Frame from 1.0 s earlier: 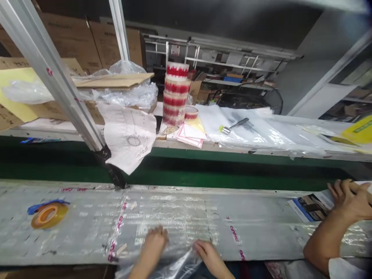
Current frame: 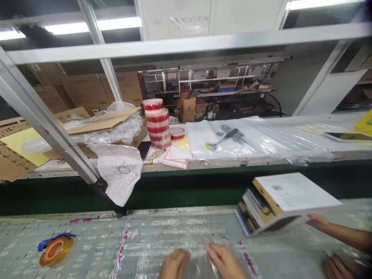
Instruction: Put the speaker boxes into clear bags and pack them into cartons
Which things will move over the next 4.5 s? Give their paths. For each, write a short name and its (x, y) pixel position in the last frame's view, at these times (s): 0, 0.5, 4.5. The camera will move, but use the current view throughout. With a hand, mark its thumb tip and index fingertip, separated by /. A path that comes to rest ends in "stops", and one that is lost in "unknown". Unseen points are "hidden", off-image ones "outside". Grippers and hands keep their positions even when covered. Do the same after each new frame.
white speaker box: (285, 203) (285, 203) (219, 243)
clear plastic bag: (199, 265) (189, 277) (217, 235)
right hand: (207, 245)/(205, 246) (243, 274)/(227, 275) (230, 215)/(224, 211)

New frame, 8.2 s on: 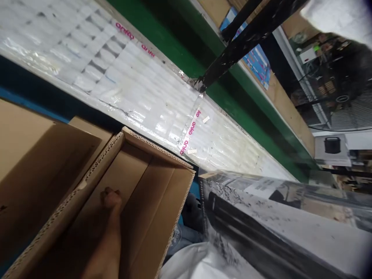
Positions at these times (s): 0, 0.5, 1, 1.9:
open brown carton: (119, 217) (96, 255) outside hidden

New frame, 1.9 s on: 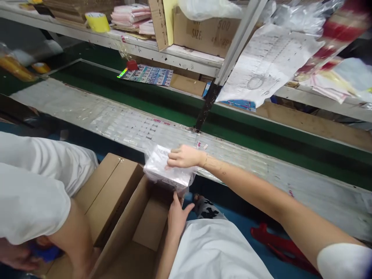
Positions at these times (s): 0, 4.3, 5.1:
white speaker box: (169, 170) (157, 176) (166, 174)
clear plastic bag: (169, 168) (159, 178) (166, 177)

